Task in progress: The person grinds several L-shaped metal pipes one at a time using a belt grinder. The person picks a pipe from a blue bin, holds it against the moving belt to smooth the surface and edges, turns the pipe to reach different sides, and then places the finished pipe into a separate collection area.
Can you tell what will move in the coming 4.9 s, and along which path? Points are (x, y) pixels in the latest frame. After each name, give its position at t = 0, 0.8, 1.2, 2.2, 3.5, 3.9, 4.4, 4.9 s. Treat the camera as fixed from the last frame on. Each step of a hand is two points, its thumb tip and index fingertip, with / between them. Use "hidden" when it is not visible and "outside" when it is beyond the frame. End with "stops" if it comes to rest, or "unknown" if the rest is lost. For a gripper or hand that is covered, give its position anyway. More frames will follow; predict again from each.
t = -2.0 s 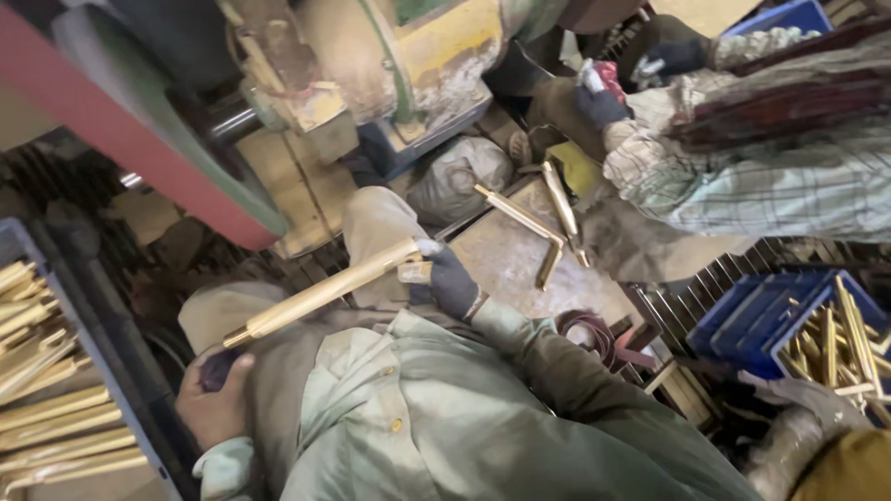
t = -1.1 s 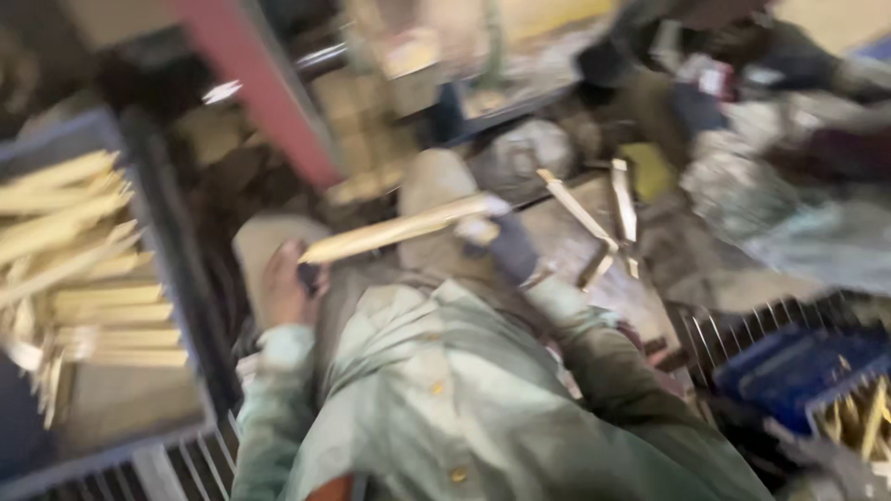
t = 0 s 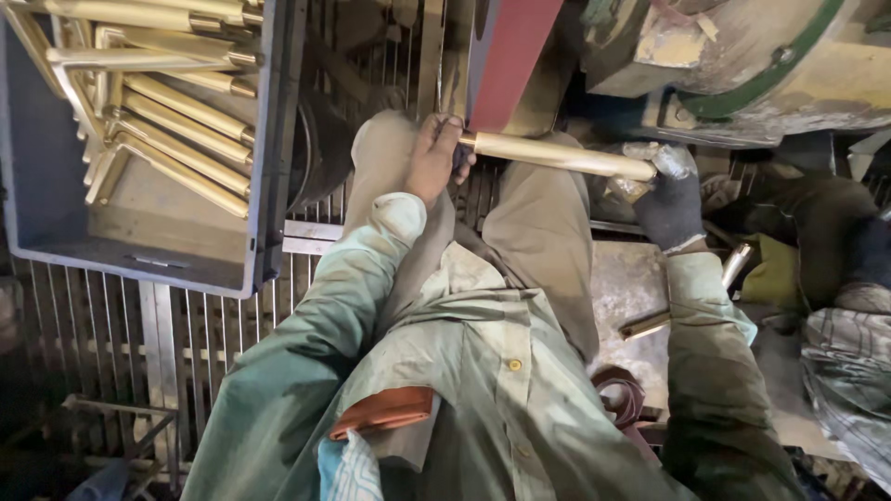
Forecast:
L-shaped brass pipe: (568, 157) (561, 161) (564, 154) (559, 155) (551, 154) (552, 158) (551, 151) (534, 147)
small dark purple pad: (459, 150) (455, 151) (449, 152) (446, 154) (438, 155) (438, 155) (408, 135) (413, 142)
left hand: (455, 120)/(461, 129) (451, 121)/(457, 134) (448, 122)/(456, 132) (440, 122)/(447, 130) (432, 123)/(439, 134) (434, 123)/(440, 132) (423, 117)/(427, 117) (424, 122)/(427, 130)
right hand: (614, 181)/(630, 155) (631, 175)/(624, 162) (627, 165)/(625, 148) (601, 182)/(613, 154) (601, 180)/(604, 153) (627, 140)/(612, 133) (607, 170)/(607, 145) (579, 168)/(584, 141)

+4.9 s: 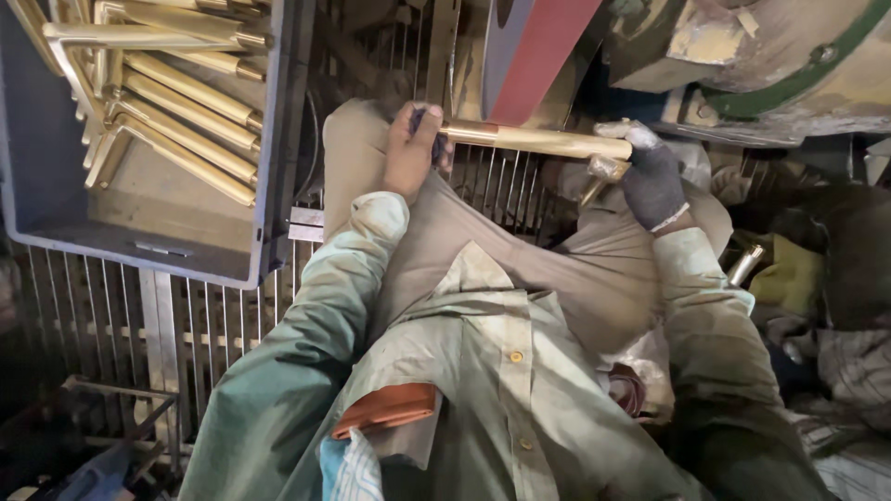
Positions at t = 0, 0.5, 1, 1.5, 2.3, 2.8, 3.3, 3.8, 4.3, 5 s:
L-shaped brass pipe: (548, 142) (540, 145) (537, 143) (524, 148) (506, 146) (514, 148) (495, 143) (500, 137) (491, 140) (488, 137)
small dark purple pad: (425, 131) (426, 135) (412, 134) (411, 137) (392, 134) (387, 135) (381, 136) (375, 133) (372, 133) (362, 131)
left hand: (437, 111)/(439, 119) (433, 110)/(436, 121) (415, 108)/(422, 115) (416, 112)/(422, 122) (401, 109)/(408, 119) (391, 109)/(397, 115) (387, 107)/(392, 116) (375, 106)/(384, 113) (377, 105)/(382, 114) (362, 105)/(372, 108)
right hand: (593, 166)/(600, 139) (602, 137)/(593, 146) (578, 166)/(590, 138) (590, 140)/(581, 144) (573, 157)/(567, 149) (570, 168)/(567, 147) (558, 152)/(553, 151) (566, 159)/(563, 137) (556, 149)/(549, 144) (538, 158)/(544, 132)

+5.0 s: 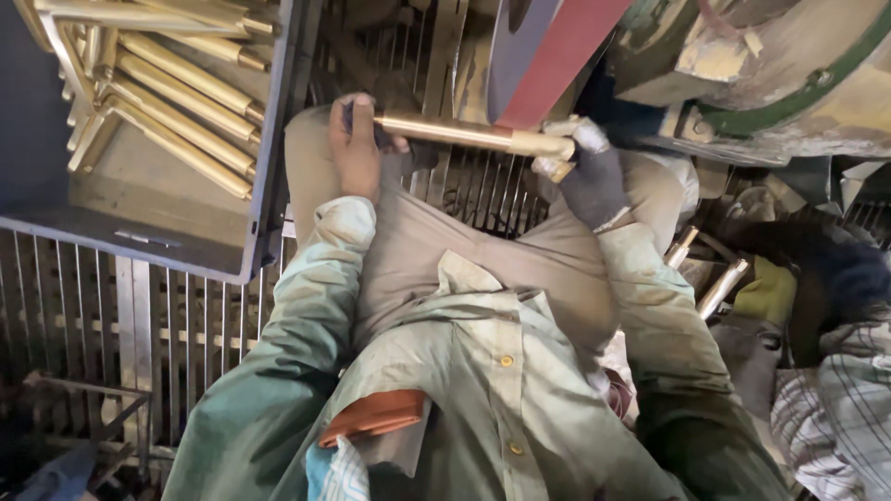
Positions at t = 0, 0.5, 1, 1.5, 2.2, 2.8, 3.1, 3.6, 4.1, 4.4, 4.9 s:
L-shaped brass pipe: (490, 138) (488, 141) (485, 135) (480, 135) (474, 137) (466, 132) (462, 135) (456, 137) (437, 128) (435, 132) (433, 135)
small dark purple pad: (362, 125) (364, 128) (354, 123) (356, 123) (359, 132) (354, 129) (356, 133) (344, 135) (326, 132) stops
left hand: (363, 99)/(373, 102) (367, 102)/(374, 108) (353, 97)/(362, 94) (355, 101)/(361, 99) (327, 99)/(353, 97) (327, 94)/(346, 93) (338, 99)/(350, 95) (309, 101)/(330, 95) (291, 101)/(311, 99) (295, 103)/(310, 102) (313, 117)/(319, 113)
right hand: (538, 161)/(547, 135) (565, 131)/(543, 139) (532, 158)/(546, 137) (549, 124)/(537, 136) (523, 174)/(539, 138) (519, 188)/(516, 176) (542, 159)/(519, 179) (508, 192)/(510, 162) (489, 188)/(489, 161) (499, 194)/(491, 183) (510, 166)/(493, 172)

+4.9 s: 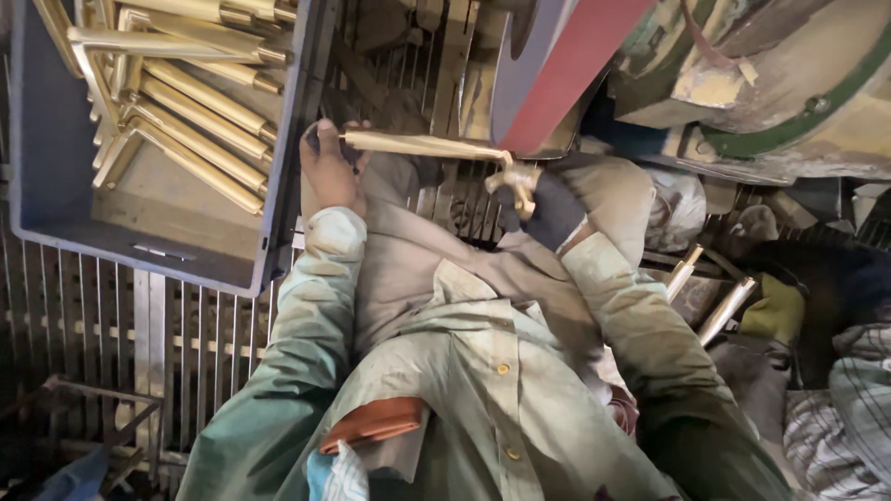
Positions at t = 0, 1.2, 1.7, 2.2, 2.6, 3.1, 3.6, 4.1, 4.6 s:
L-shaped brass pipe: (440, 146) (457, 137) (534, 171) (509, 197) (521, 205) (588, 178) (543, 144) stops
small dark purple pad: (337, 146) (347, 138) (423, 129) (498, 193) (501, 199) (515, 183) (483, 164) (479, 163) (476, 162)
left hand: (323, 127)/(329, 123) (330, 118)/(342, 113) (442, 126)/(436, 118) (520, 223)/(512, 180) (521, 238)/(519, 202) (536, 216)/(536, 166) (511, 177)/(506, 154) (510, 149)/(508, 170) (495, 183)/(499, 145)
right hand: (514, 177)/(497, 183) (513, 205)/(508, 190) (536, 233)/(530, 203) (495, 234)/(500, 201) (530, 228)/(553, 194) (599, 199)/(623, 171) (534, 155)/(551, 125) (559, 161)/(577, 144) (557, 172)/(566, 150)

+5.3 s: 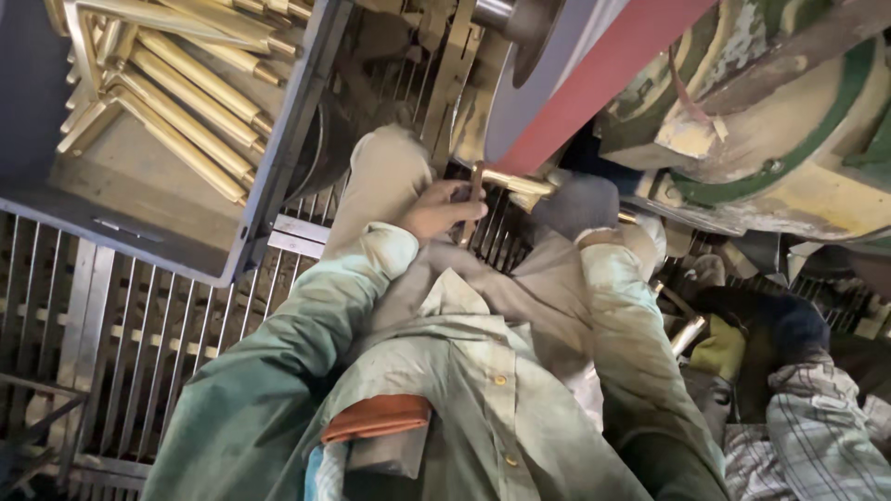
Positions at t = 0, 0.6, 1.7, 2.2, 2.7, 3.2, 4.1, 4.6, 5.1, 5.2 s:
L-shaped brass pipe: (529, 185) (530, 239) (515, 237) (511, 219) (504, 203) (512, 218) (513, 218) (513, 223) (509, 214) (508, 221)
small dark purple pad: (461, 195) (475, 193) (481, 198) (486, 193) (485, 195) (484, 197) (485, 195) stops
left hand: (482, 206)/(483, 198) (498, 200)/(499, 177) (489, 167)/(498, 182) (486, 164)/(502, 175) (479, 165)/(494, 167) (482, 167)/(501, 172) (486, 169)/(503, 169) (485, 172)/(497, 175) (482, 170)/(497, 174) (487, 178)/(496, 174)
right hand: (529, 200)/(535, 180) (539, 306)/(542, 287) (538, 294)/(528, 314) (517, 254)/(498, 244) (505, 227)/(500, 226) (520, 255)/(519, 277) (518, 248)/(523, 273) (520, 258)/(523, 282) (528, 229)/(525, 252) (527, 236)/(523, 257)

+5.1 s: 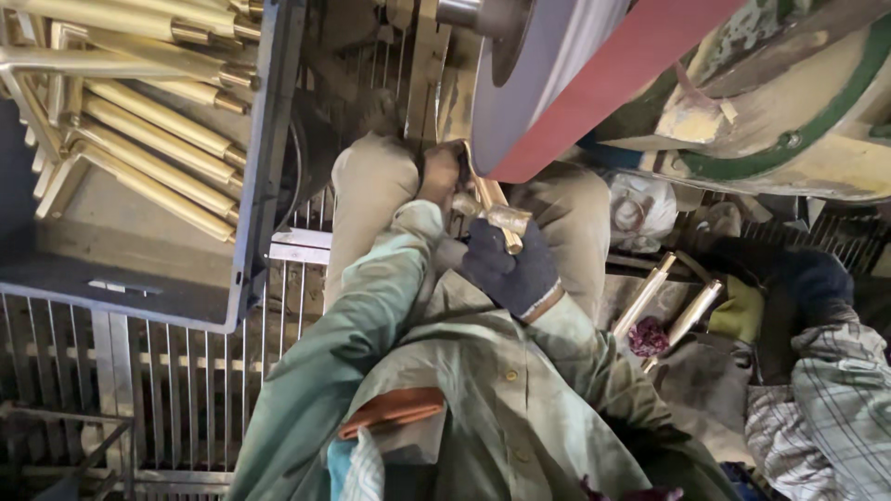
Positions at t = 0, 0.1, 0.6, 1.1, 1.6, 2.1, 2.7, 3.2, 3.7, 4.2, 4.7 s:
L-shaped brass pipe: (490, 192) (490, 200) (493, 206) (492, 199) (482, 187) (490, 197) (489, 205) (485, 198) (490, 200) (490, 197) (523, 231)
left hand: (459, 146)/(476, 148) (465, 154)/(474, 148) (458, 147)/(471, 144) (472, 170)/(466, 157) (467, 165)/(461, 149) (465, 167)/(459, 156) (461, 166)/(455, 151) (457, 164)/(454, 152) (460, 160)/(450, 142) (461, 161)/(451, 140) (480, 190)/(477, 173)
right hand: (504, 213)/(504, 239) (505, 221)/(504, 243) (504, 261)/(502, 281) (505, 234)/(502, 256) (490, 206)/(493, 229) (504, 223)/(500, 249) (492, 247)/(491, 266) (493, 224)/(493, 239) (500, 239)/(473, 248) (495, 239)/(490, 253) (557, 312)/(537, 289)

